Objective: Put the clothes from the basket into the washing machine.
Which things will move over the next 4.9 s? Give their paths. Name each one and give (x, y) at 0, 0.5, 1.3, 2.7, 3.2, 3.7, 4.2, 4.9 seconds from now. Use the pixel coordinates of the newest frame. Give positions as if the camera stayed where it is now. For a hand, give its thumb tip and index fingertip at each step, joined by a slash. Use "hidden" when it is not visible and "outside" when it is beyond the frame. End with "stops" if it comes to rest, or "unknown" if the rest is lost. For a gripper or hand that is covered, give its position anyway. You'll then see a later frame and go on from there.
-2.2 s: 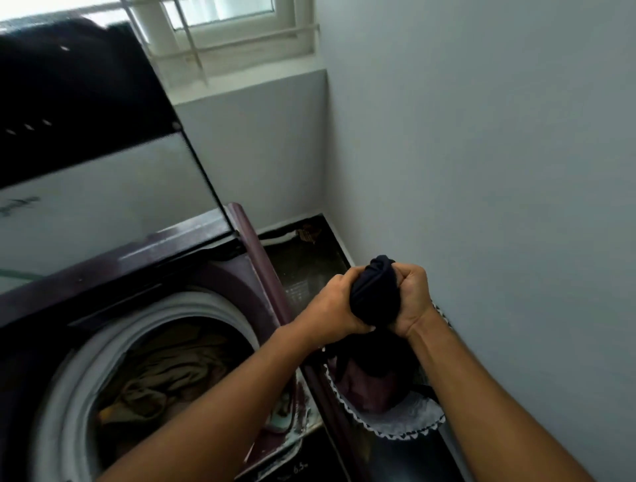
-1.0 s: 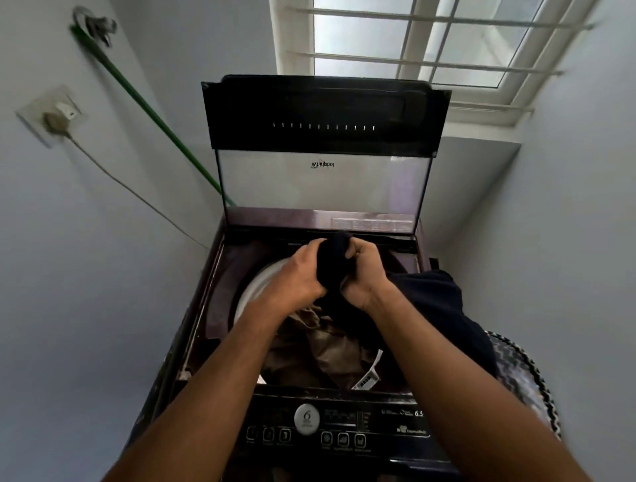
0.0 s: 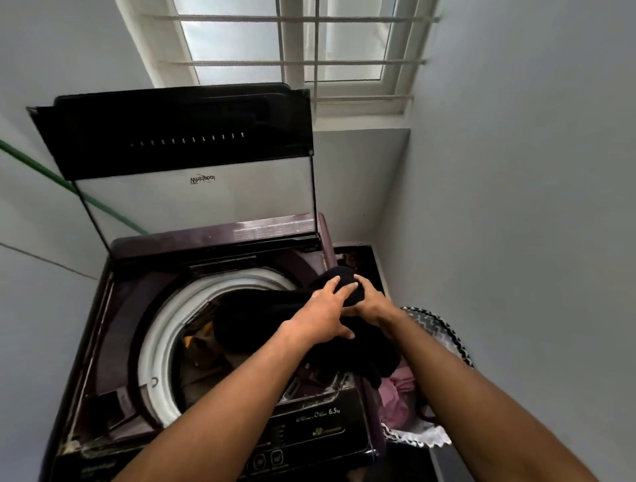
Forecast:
dark navy cloth: (333, 323) (333, 319) (283, 304) (249, 322) (242, 328) (228, 372) (231, 376) (224, 380)
left hand: (349, 337)/(352, 282) (351, 342)/(352, 281) (253, 313)/(232, 270) (302, 325)/(310, 283) (243, 311)/(239, 280) (214, 354)/(222, 321) (220, 380)/(224, 351) (214, 364)/(215, 353)
right hand: (334, 317)/(355, 278) (342, 301)/(349, 279) (235, 293)/(240, 274) (332, 291)/(334, 288) (249, 292)/(246, 279) (212, 350)/(248, 315) (219, 348)/(251, 312) (217, 361)/(246, 317)

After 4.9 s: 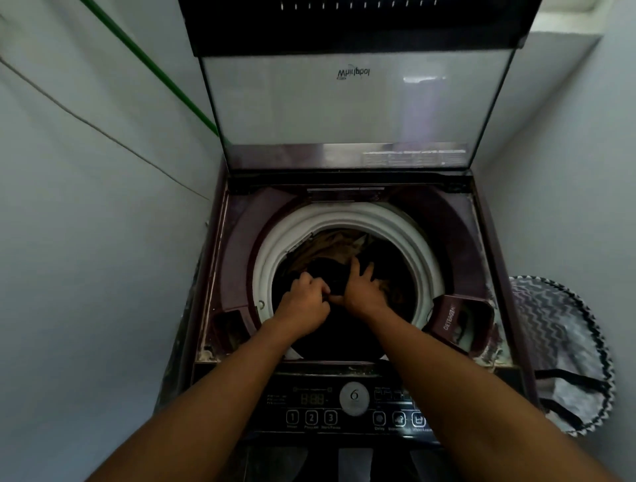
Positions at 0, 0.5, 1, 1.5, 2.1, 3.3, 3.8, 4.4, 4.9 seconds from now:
dark navy cloth: (334, 318) (355, 303) stops
pink cloth: (519, 347) (519, 347) (519, 347) (519, 347) (478, 335) (532, 327) outside (462, 231) (463, 276)
left hand: (327, 301)/(326, 289) (384, 276)/(387, 260) (536, 272)/(537, 261) (553, 305)/(557, 298) (490, 322)/(475, 305) (548, 332)/(519, 287) outside (418, 180)/(380, 120) (353, 254)/(347, 225)
right hand: (326, 297)/(356, 256) (394, 275)/(397, 248) (543, 268)/(532, 267) (561, 319)/(558, 314) (470, 333)/(469, 329) (555, 305)/(527, 296) outside (434, 100)/(425, 101) (369, 253)/(363, 240)

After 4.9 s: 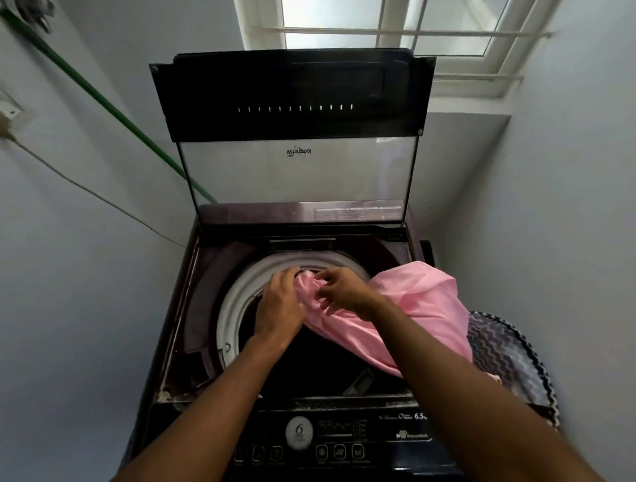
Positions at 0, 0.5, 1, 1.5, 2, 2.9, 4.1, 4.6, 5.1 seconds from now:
pink cloth: (397, 313) (415, 336) (426, 339) (432, 333) (375, 306) (375, 333) (360, 322) (341, 318) (336, 314)
left hand: (302, 296)/(297, 271) (402, 313)/(401, 259) (449, 336)/(463, 269) (437, 310)/(423, 244) (287, 262)/(278, 228) (414, 373)/(423, 292) (348, 313)/(332, 279) (284, 335)/(288, 309) (371, 341)/(385, 292)
right hand: (319, 295)/(315, 283) (392, 276)/(402, 239) (431, 335)/(437, 291) (429, 280)/(422, 272) (277, 258)/(277, 248) (403, 329)/(428, 267) (339, 285)/(342, 273) (285, 332)/(310, 292) (390, 307)/(423, 258)

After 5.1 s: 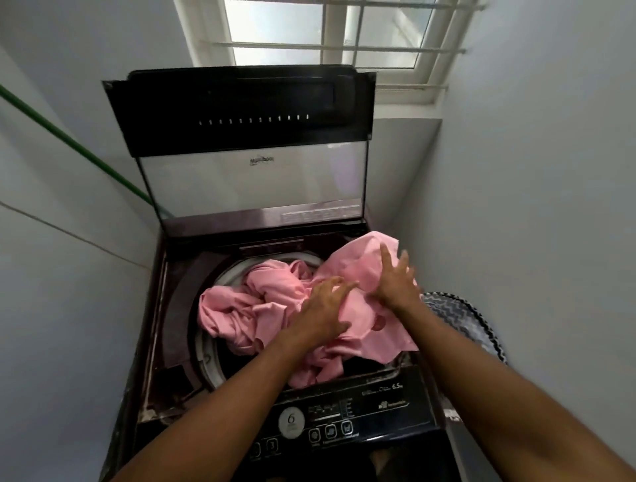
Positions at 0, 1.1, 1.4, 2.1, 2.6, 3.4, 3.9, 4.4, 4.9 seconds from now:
pink cloth: (313, 308) (299, 304) (294, 309) (285, 335) (285, 334) (283, 335) (278, 334) (283, 338) (283, 340)
left hand: (347, 328)/(355, 282) (264, 307)/(270, 294) (289, 308)/(277, 287) (284, 349)/(250, 303) (287, 350)/(247, 298) (286, 341)/(282, 306) (271, 302)/(270, 286) (281, 332)/(283, 310) (274, 322)/(275, 305)
right hand: (361, 296)/(384, 248) (256, 345)/(260, 308) (296, 296)/(311, 273) (295, 347)/(315, 338) (300, 349)/(321, 311) (292, 330)/(292, 309) (292, 292)/(294, 291) (297, 321)/(290, 317) (300, 306)/(306, 305)

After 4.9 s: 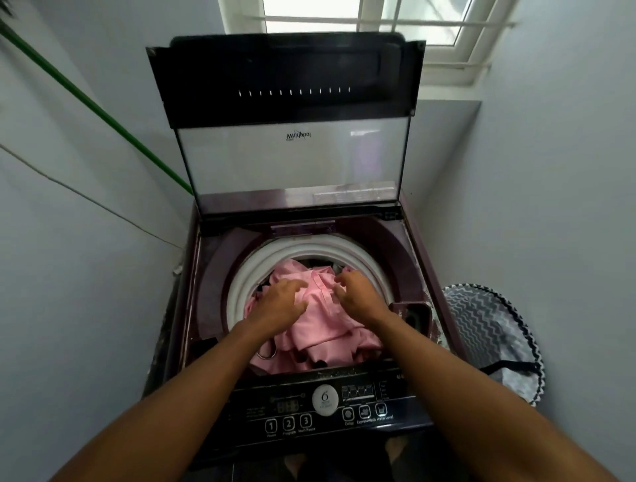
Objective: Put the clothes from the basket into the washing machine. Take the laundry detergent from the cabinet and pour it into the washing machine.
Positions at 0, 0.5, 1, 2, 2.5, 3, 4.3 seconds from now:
pink cloth: (316, 318) (310, 311) (310, 311) (286, 331) stops
left hand: (307, 301)/(306, 284) (310, 330)/(309, 301) (316, 336)/(312, 299) (249, 211)/(241, 170) outside unknown
right hand: (331, 286)/(337, 286) (322, 331)/(320, 307) (324, 320)/(322, 318) (252, 174)/(262, 195) outside unknown

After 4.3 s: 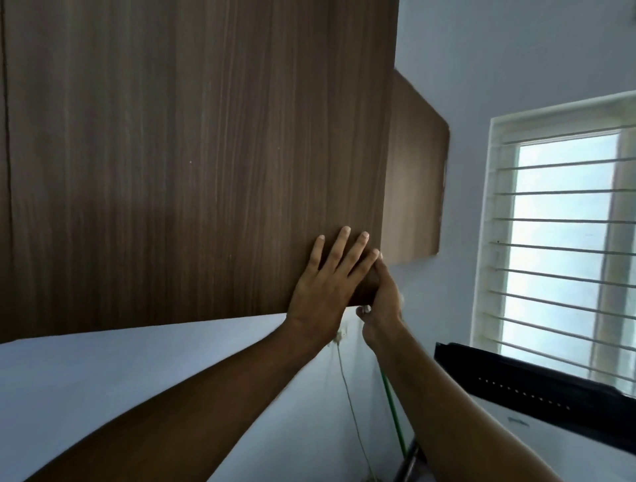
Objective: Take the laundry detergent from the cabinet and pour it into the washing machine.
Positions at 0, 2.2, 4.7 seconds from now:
wooden cabinet door: (199, 164) outside outside
left hand: (343, 294)/(368, 243) (304, 400)/(293, 362) (137, 204)/(75, 207)
right hand: (375, 255)/(370, 273) (327, 333)/(336, 357) (80, 235)/(99, 234)

